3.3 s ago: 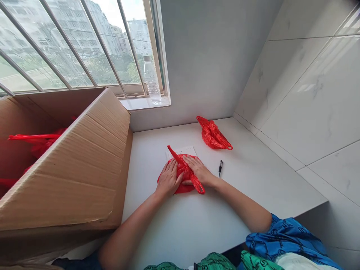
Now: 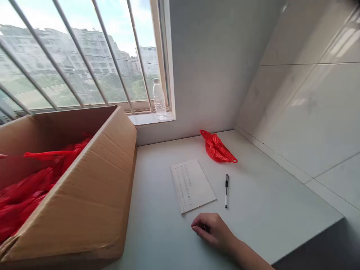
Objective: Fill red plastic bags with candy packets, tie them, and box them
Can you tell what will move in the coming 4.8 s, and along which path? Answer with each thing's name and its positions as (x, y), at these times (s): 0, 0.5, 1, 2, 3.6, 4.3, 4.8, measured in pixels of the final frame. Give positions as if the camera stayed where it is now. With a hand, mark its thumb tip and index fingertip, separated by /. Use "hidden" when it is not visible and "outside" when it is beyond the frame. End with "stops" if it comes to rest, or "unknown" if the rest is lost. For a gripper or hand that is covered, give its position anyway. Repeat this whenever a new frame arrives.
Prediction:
red plastic bag with candy: (218, 149) (216, 146) (214, 141) (185, 181) (198, 182) (197, 184) (197, 185)
right hand: (194, 232)/(193, 234) (225, 147)/(227, 147) (231, 135)/(224, 134) (213, 170)/(210, 166) (220, 163)/(212, 161) (204, 187)/(201, 178) (204, 177)/(201, 173)

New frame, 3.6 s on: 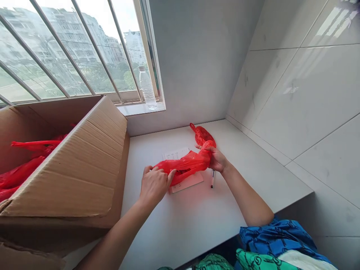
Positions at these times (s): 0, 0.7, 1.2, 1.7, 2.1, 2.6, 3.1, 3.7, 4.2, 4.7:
left hand: (174, 172)/(164, 188) (170, 178)/(173, 166) (179, 168)/(177, 167) (176, 168)/(179, 160) (176, 161)/(176, 158) (174, 161)/(177, 159) (176, 180)/(173, 178) (178, 179)/(174, 179) (174, 173)/(174, 174) (175, 173)/(174, 177)
right hand: (204, 148)/(197, 147) (190, 170)/(187, 163) (188, 162)/(186, 158) (189, 156)/(189, 159) (184, 162)/(183, 164) (184, 165)/(184, 166) (189, 167)/(186, 166) (194, 172)/(191, 169) (199, 172)/(195, 172) (187, 172)/(190, 168)

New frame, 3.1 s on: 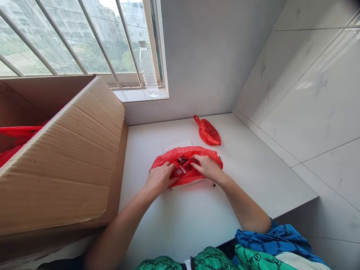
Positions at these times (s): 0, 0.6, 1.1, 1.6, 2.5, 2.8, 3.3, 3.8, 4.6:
left hand: (177, 177)/(174, 173) (179, 175)/(174, 176) (175, 170)/(175, 171) (176, 169)/(175, 173) (175, 169)/(174, 161) (178, 161)/(182, 156) (182, 162)/(183, 158) (179, 161)/(182, 158) (177, 172)/(177, 169)
right hand: (192, 164)/(189, 162) (197, 170)/(194, 166) (202, 169)/(197, 169) (189, 168)/(192, 164) (195, 159)/(195, 163) (195, 159)/(192, 158) (188, 161)/(188, 166) (189, 159)/(190, 164) (194, 161)/(189, 158)

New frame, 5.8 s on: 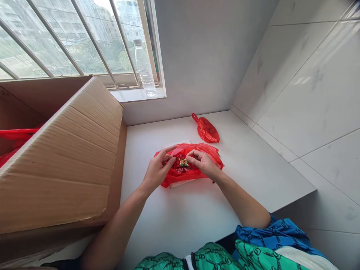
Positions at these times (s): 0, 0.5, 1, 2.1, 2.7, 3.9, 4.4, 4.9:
red plastic bag with candy: (187, 167) (187, 167) (187, 165) (188, 167) (188, 167) (188, 167) (188, 166) (175, 167)
brown chocolate candy packet: (181, 170) (181, 170) (181, 170) (179, 160) (182, 163) (184, 163) (184, 163) hidden
left hand: (176, 158)/(177, 148) (176, 158)/(178, 150) (178, 170)/(178, 168) (179, 157)/(176, 162) (178, 157)/(177, 162) (172, 177)/(176, 175) (165, 185)/(165, 184) (119, 114)/(113, 106)
right hand: (187, 158)/(188, 161) (187, 158)/(191, 163) (194, 155)/(197, 159) (185, 161)/(182, 161) (186, 161)/(186, 164) (231, 155)/(225, 154) (224, 151)/(225, 153) (220, 105)/(213, 110)

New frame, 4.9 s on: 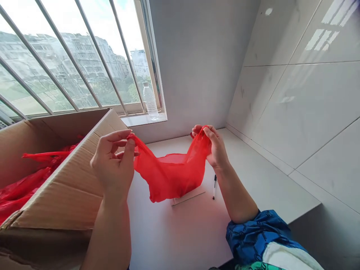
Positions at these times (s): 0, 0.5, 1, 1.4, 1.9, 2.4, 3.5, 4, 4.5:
red plastic bag with candy: (173, 175) (178, 174) (179, 171) (178, 170) (180, 176) (176, 176) (176, 181) (180, 187) (181, 188)
left hand: (135, 137)/(131, 132) (170, 158)/(164, 141) (167, 150)/(172, 154) (163, 149)/(164, 151) (177, 160)/(177, 166) (172, 158)/(172, 154) (157, 166)/(152, 158) (179, 182)/(177, 169) (180, 183)/(178, 170)
right hand: (206, 127)/(202, 131) (177, 149)/(172, 152) (183, 151)/(181, 134) (186, 152)/(181, 156) (174, 164)/(168, 153) (176, 160)/(176, 161) (207, 175)/(203, 162) (179, 190)/(179, 168) (179, 190)/(179, 171)

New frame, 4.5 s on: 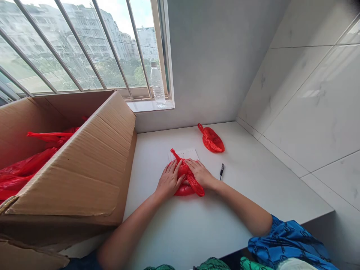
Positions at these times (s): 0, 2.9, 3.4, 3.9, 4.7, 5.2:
red plastic bag with candy: (184, 179) outside hidden hidden hidden hidden
red plastic bag: (212, 140) (212, 140) (212, 140) (212, 140) (212, 141) (186, 147)
left hand: (184, 175)/(182, 161) outside unknown

